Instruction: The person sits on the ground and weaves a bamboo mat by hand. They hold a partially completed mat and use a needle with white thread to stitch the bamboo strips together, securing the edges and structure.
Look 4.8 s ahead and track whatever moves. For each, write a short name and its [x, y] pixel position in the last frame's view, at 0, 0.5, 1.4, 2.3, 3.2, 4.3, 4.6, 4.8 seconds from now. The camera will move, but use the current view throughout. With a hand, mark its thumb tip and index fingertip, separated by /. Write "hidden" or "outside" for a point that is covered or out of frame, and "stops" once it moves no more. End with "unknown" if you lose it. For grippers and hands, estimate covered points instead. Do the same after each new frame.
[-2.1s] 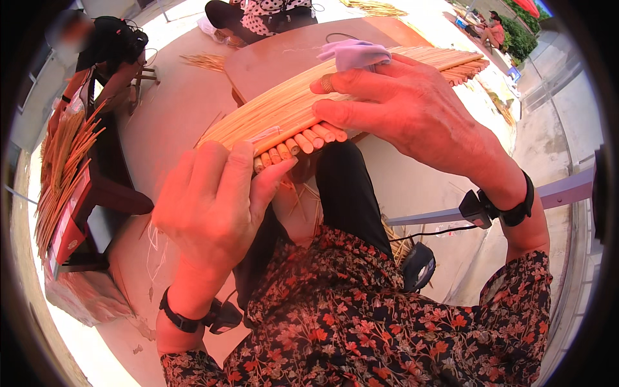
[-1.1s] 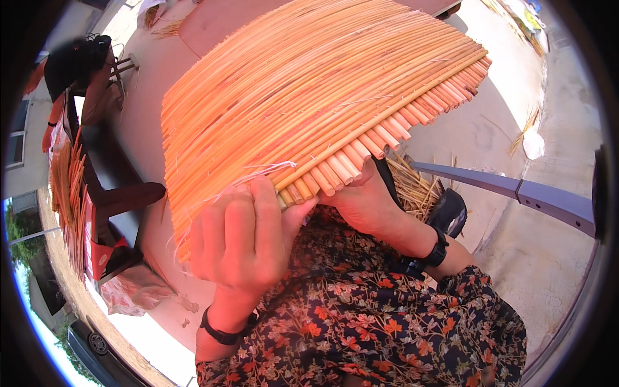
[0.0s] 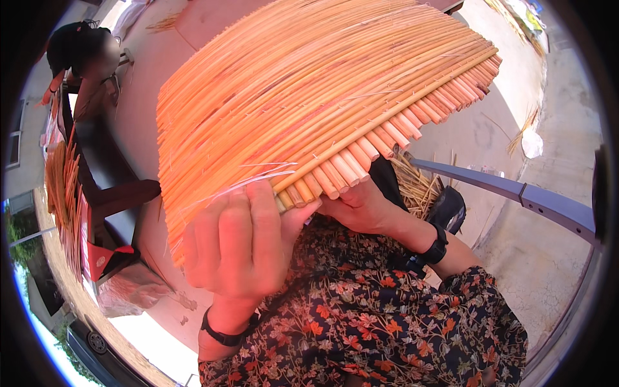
bamboo stick mat: [308, 104] [309, 103] [297, 113] [279, 132] [279, 132] [300, 106] [309, 103] [304, 107]
needle with white thread: [263, 174] [268, 177] [297, 176] [284, 222] [206, 145] [318, 174] [298, 168] [310, 168]
left hand: [308, 194]/[254, 181] [311, 194]/[266, 182] [267, 192]/[254, 183] [252, 279]/[253, 271] [86, 134]/[86, 122] [269, 189]/[275, 171] [270, 192]/[277, 170] [269, 200]/[277, 175]
right hand: [311, 198]/[310, 192] [380, 139]/[370, 141] [379, 177]/[378, 183] [355, 192]/[358, 195] [356, 184]/[358, 187] [438, 209]/[436, 212] [349, 167]/[346, 173] [414, 150]/[413, 153]

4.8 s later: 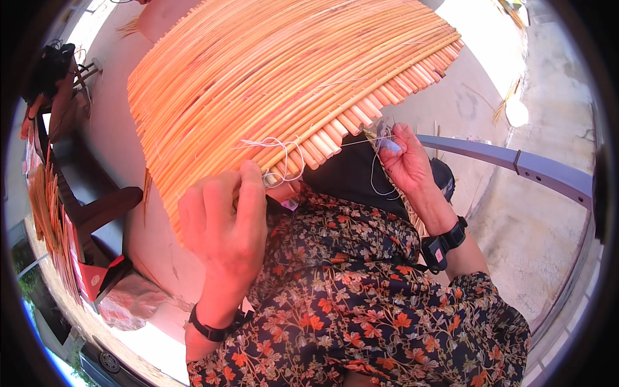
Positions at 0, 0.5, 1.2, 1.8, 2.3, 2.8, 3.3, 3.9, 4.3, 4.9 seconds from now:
bamboo stick mat: [276, 87] [275, 86] [280, 91] [268, 32] hidden hidden hidden hidden hidden outside
needle with white thread: [290, 155] [340, 161] [339, 178] [349, 132] hidden hidden hidden hidden hidden [242, 254]
left hand: [246, 193]/[251, 163] [242, 196]/[252, 158] [249, 197]/[261, 154] [184, 169]/[169, 123] unknown
right hand: [399, 127]/[398, 130] [377, 135]/[374, 141] [370, 114]/[371, 120] [367, 112]/[368, 116] unknown

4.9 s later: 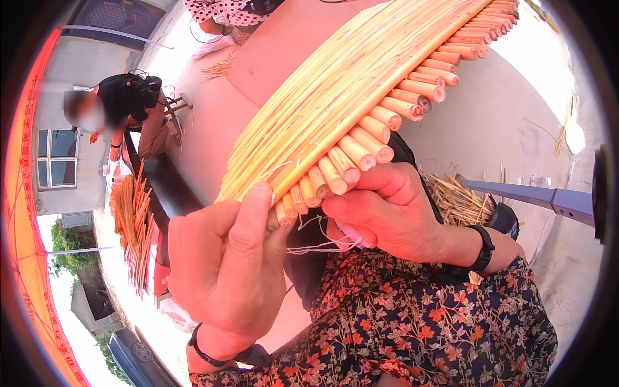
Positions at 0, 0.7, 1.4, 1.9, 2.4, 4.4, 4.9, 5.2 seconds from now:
bamboo stick mat: [353, 97] [351, 175] [347, 180] [344, 185] [352, 174] [331, 170] stops
needle with white thread: [309, 242] [360, 280] [361, 272] [362, 267] hidden [303, 166] [319, 156] [321, 157]
left hand: [268, 217]/[255, 184] [315, 270]/[314, 247] [316, 269]/[325, 250] [322, 259]/[334, 243] [336, 255]/[335, 237] [306, 153]/[308, 161] [209, 149]/[204, 133] [326, 209]/[323, 205]
right hand: [329, 201]/[310, 199] [370, 260]/[371, 254] [376, 261]/[367, 231] [376, 234]/[360, 228] [386, 211]/[352, 214] unknown

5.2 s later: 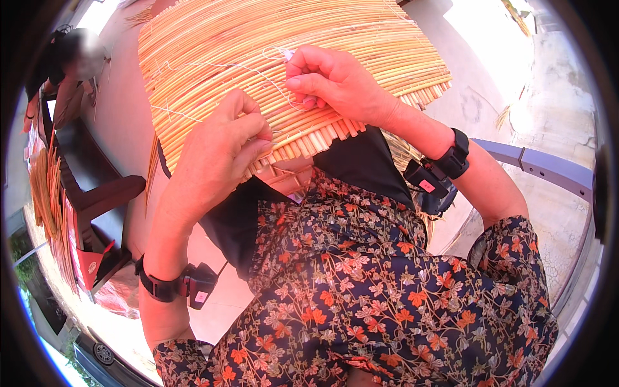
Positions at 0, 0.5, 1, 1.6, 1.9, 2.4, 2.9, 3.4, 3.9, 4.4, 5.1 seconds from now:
bamboo stick mat: [280, 70] [280, 70] [280, 70] [272, 83] [268, 85] [264, 88] [265, 87] [261, 70] [252, 58] hidden hidden
needle with white thread: [261, 75] [267, 96] [265, 93] [261, 103] [259, 108] [254, 115] [256, 116] [245, 112] [241, 104] hidden hidden
left hand: [263, 142]/[259, 136] [262, 141]/[257, 146] [218, 122]/[212, 115] [250, 146]/[262, 140] [252, 147]/[269, 146] [254, 150]/[271, 148] [255, 152]/[272, 150] [275, 173]/[283, 172] [244, 155]/[244, 125] unknown
right hand: [290, 85]/[292, 87] [306, 149]/[296, 144] [308, 99]/[308, 102] [309, 133]/[304, 128] [306, 140]/[295, 135] [303, 143]/[306, 145] [303, 146]/[311, 141] [291, 148]/[300, 133] [289, 117]/[290, 113] unknown

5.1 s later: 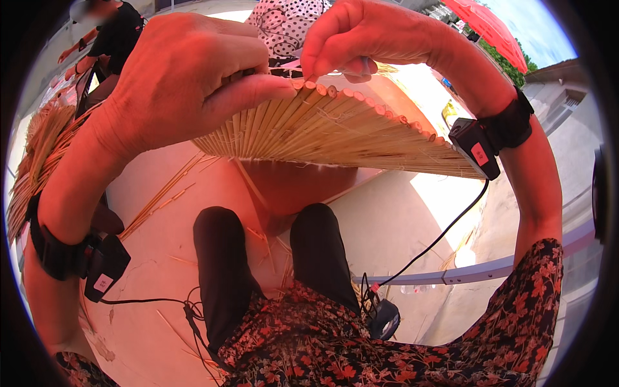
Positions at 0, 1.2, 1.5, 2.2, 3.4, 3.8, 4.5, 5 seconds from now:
bamboo stick mat: [324, 131] [303, 158] [296, 161] [315, 191] [198, 247] [207, 269] [229, 275] [219, 271]
needle with white thread: [295, 70] hidden hidden [314, 119] [209, 198] [201, 304] [252, 151] [194, 298]
left hand: [266, 94]/[250, 66] [278, 94]/[250, 64] [277, 100]/[250, 68] [245, 171]/[230, 100] [179, 330]/[139, 264] [193, 366]/[153, 306] [203, 372]/[156, 304] [201, 378]/[158, 313]
right hand: [317, 74]/[307, 82] [332, 66]/[309, 75] [331, 69]/[317, 78] [308, 120]/[303, 128] [293, 213]/[282, 205] [281, 322]/[251, 325] [296, 155]/[286, 144] [289, 323]/[234, 338]

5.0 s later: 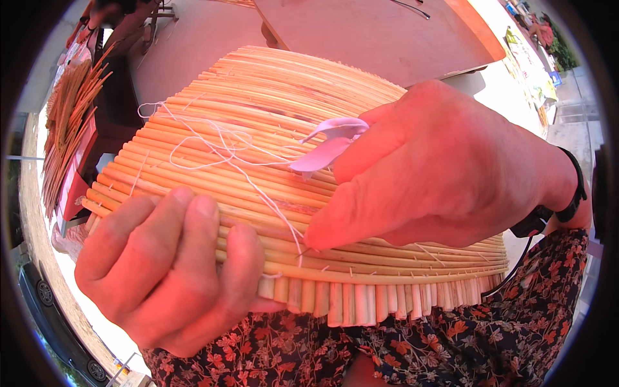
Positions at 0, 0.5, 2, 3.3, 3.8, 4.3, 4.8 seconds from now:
bamboo stick mat: [295, 169] [295, 170] [425, 143] [420, 156] [331, 76] [367, 71] [394, 27]
needle with white thread: [271, 203] [276, 203] hidden [388, 85] [279, 21] hidden hidden
left hand: [268, 294]/[225, 227] [275, 291]/[233, 224] [352, 106]/[343, 26] [328, 144]/[271, 48] [270, 61]/[234, 27] [332, 22]/outside outside
right hand: [372, 228]/[319, 248] [376, 223]/[326, 248] [446, 52]/[434, 43] [394, 211]/[324, 12] [430, 109]/[376, 55] [447, 45]/[439, 23] outside

